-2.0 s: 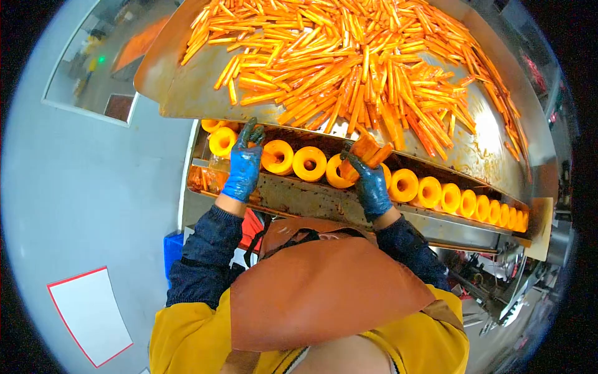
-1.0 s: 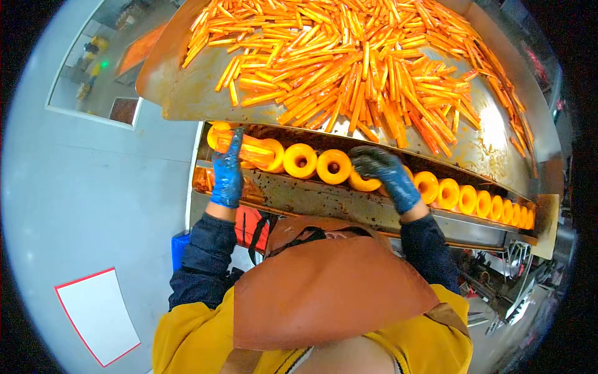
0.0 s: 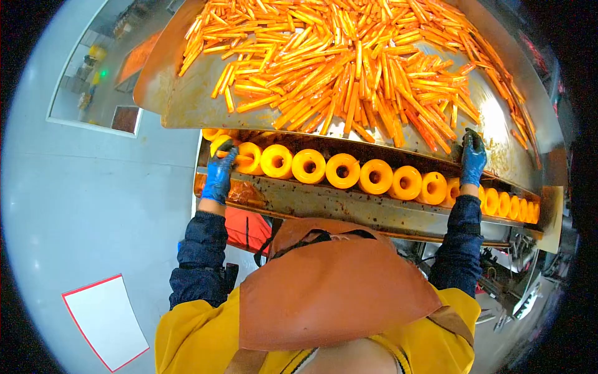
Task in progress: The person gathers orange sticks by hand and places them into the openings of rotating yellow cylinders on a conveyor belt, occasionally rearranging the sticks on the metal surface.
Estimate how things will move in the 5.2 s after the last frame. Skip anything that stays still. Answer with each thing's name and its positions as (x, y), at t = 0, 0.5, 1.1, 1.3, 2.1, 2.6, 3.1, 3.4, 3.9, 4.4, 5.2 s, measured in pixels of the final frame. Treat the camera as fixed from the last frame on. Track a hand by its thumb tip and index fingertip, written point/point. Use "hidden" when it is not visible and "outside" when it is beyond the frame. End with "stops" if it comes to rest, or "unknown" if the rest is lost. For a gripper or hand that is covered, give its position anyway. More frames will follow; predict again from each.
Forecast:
bunch of orange sticks: hidden (317, 97) (232, 132) (234, 151) (206, 148) (207, 147) hidden hidden hidden hidden hidden
bunch of orange sticks: hidden hidden hidden hidden hidden (254, 99) (256, 86) (247, 81) (228, 162) (205, 152) (194, 151)
left hand: (232, 147)/(228, 139) (319, 110)/(312, 94) (237, 130)/(239, 119) (239, 158)/(241, 154) (213, 145)/(207, 134) (208, 138)/(205, 129) (257, 94)/(260, 82) (245, 91)/(245, 80) (229, 154)/(227, 148) (207, 146)/(210, 146) (197, 139)/(199, 133)

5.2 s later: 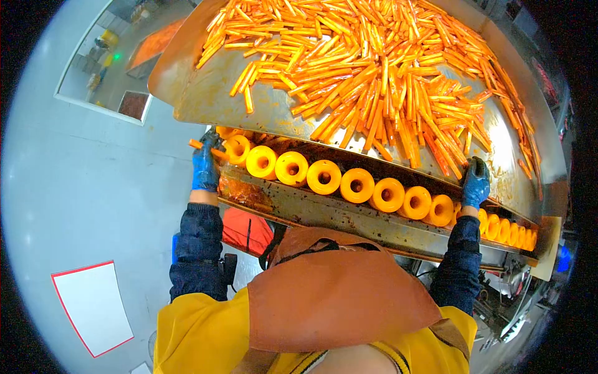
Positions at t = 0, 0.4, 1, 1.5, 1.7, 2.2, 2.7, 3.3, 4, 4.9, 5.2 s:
bunch of orange sticks: hidden hidden hidden (223, 80) (194, 113) (223, 156) (245, 165) hidden hidden hidden hidden
bunch of orange sticks: hidden hidden hidden hidden hidden hidden hidden hidden hidden (289, 121) (232, 168)
left hand: (214, 137)/(216, 130) (226, 117)/(218, 107) (264, 72)/(262, 72) (232, 80)/(231, 80) (203, 108)/(201, 106) (232, 150)/(223, 143) (247, 159)/(246, 152) (247, 112)/(242, 104) (249, 125)/(240, 112) (285, 132)/(290, 125) (234, 166)/(237, 158)

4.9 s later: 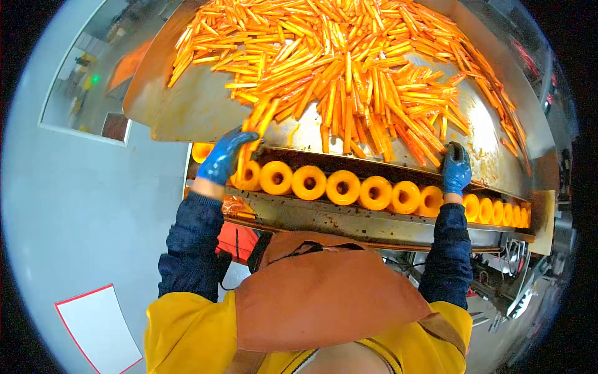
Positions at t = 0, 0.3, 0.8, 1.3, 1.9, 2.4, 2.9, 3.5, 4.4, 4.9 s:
bunch of orange sticks: (254, 131) (207, 183) (232, 174) (242, 171) (264, 198) (243, 187) (229, 170) hidden hidden hidden
bunch of orange sticks: hidden hidden hidden hidden hidden hidden hidden hidden (419, 131) (431, 124)
left hand: (251, 142)/(256, 135) (207, 180)/(211, 173) (228, 182)/(229, 164) (246, 179)/(246, 163) (273, 189)/(274, 175) (256, 185)/(252, 157) (237, 163)/(235, 150) (258, 168)/(252, 152) (305, 117)/(301, 87) (274, 125)/(275, 99)
right hand: (452, 146)/(453, 144) (450, 146)/(452, 145) (450, 147)/(452, 145) (451, 146)/(454, 144) (292, 200)/(291, 182) (327, 197)/(327, 184) (349, 207)/(349, 196) (413, 144)/(421, 126) (410, 150)/(413, 130) (434, 132)/(437, 122)

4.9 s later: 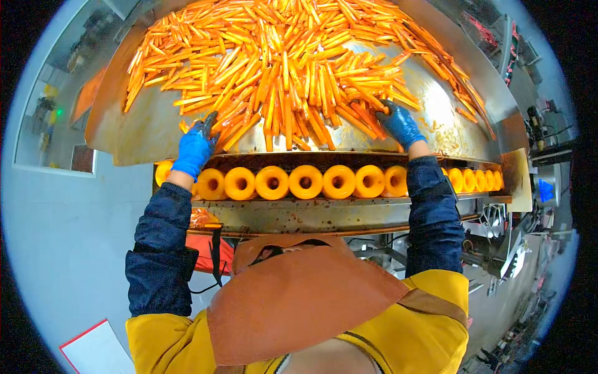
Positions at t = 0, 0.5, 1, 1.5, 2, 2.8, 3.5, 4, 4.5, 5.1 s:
bunch of orange sticks: (374, 105) (290, 164) (267, 154) (259, 183) hidden hidden hidden hidden hidden hidden
bunch of orange sticks: hidden hidden hidden hidden hidden (227, 107) (172, 172) (207, 175) (186, 170) (203, 169)
bunch of orange sticks: hidden hidden hidden hidden hidden (357, 112) (297, 169) hidden hidden hidden
orange stick: hidden hidden hidden hidden hidden hidden hidden hidden (233, 211) (254, 218)
left hand: (219, 133)/(216, 109) (219, 138)/(216, 113) (189, 161)/(177, 139) (179, 189)/(169, 171) (184, 176)/(177, 160) (228, 123)/(224, 113) (180, 177)/(178, 163) (214, 182)/(219, 177) (205, 176)/(205, 168) (221, 180)/(226, 173)
right hand: (377, 112)/(380, 102) (316, 171)/(307, 154) (262, 166)/(257, 150) (258, 174)/(255, 166) (241, 169)/(246, 158) (358, 120)/(362, 111) (283, 166)/(284, 160) (236, 185)/(238, 167) (237, 196)/(239, 178) (264, 227)/(268, 223)

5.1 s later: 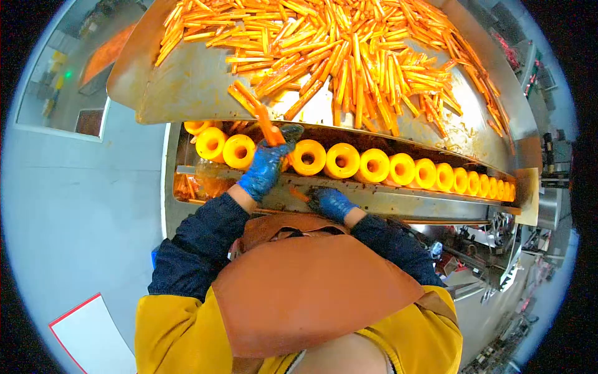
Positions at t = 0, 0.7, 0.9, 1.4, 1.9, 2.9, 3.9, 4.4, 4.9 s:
bunch of orange sticks: (271, 133) (230, 145) (228, 153) hidden hidden hidden hidden hidden hidden
orange stick: (300, 195) (308, 171) (278, 148) hidden hidden hidden hidden hidden hidden
bunch of orange sticks: (245, 98) (245, 98) (245, 98) (254, 104) (277, 84) (229, 108) (290, 151) (239, 153) (224, 142)
bunch of orange sticks: hidden hidden hidden (293, 106) (322, 73) (259, 102) hidden hidden hidden
bunch of orange sticks: hidden hidden hidden hidden hidden hidden (274, 106) (302, 133) (288, 131)
left hand: (292, 148)/(297, 141) (230, 159)/(227, 141) (226, 158)/(226, 144) (250, 101)/(257, 98) (271, 89)/(268, 77) (239, 117)/(241, 105) (277, 158)/(281, 143) (228, 161)/(227, 146) (234, 136)/(231, 123)
right hand: (311, 206)/(312, 202) (307, 178)/(307, 168) (280, 151)/(282, 137) (303, 102)/(298, 95) (311, 78)/(311, 70) (265, 109)/(264, 98) (293, 102)/(285, 93) (294, 139)/(295, 136) (273, 136)/(272, 129)

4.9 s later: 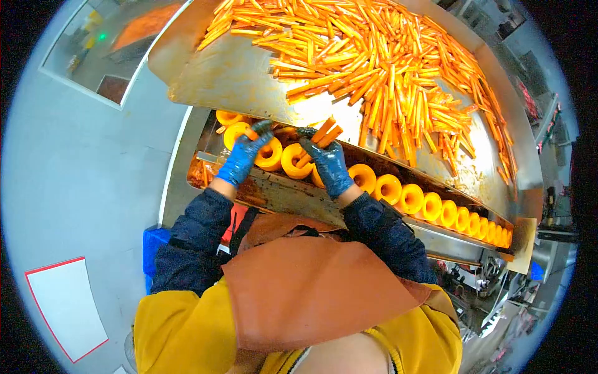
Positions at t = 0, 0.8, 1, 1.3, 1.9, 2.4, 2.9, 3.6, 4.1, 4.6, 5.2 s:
bunch of orange sticks: (256, 138) (238, 140) hidden hidden hidden hidden hidden hidden hidden hidden hidden
bunch of orange sticks: (320, 141) (313, 155) (309, 157) hidden hidden hidden hidden hidden hidden hidden hidden
bunch of orange sticks: hidden hidden hidden hidden (450, 144) (453, 119) (456, 120) (345, 166) (324, 156) (344, 133) (299, 141)
bunch of orange sticks: hidden hidden hidden hidden hidden (379, 96) (341, 91) (328, 94) stops
left hand: (268, 135)/(266, 122) (251, 140)/(251, 132) (280, 161)/(278, 139) (274, 154)/(275, 146) (309, 101)/(307, 85) (389, 109)/(388, 83) (321, 102)/(321, 74) (302, 105)/(300, 88) stops
right hand: (306, 143)/(305, 137) (298, 155)/(295, 149) (299, 167)/(299, 162) (301, 172)/(301, 158) (446, 152)/(453, 144) (449, 129)/(450, 114) (449, 122)/(454, 113) (341, 158)/(341, 154) (312, 151)/(324, 138) (323, 136)/(330, 132) (294, 144)/(294, 132)

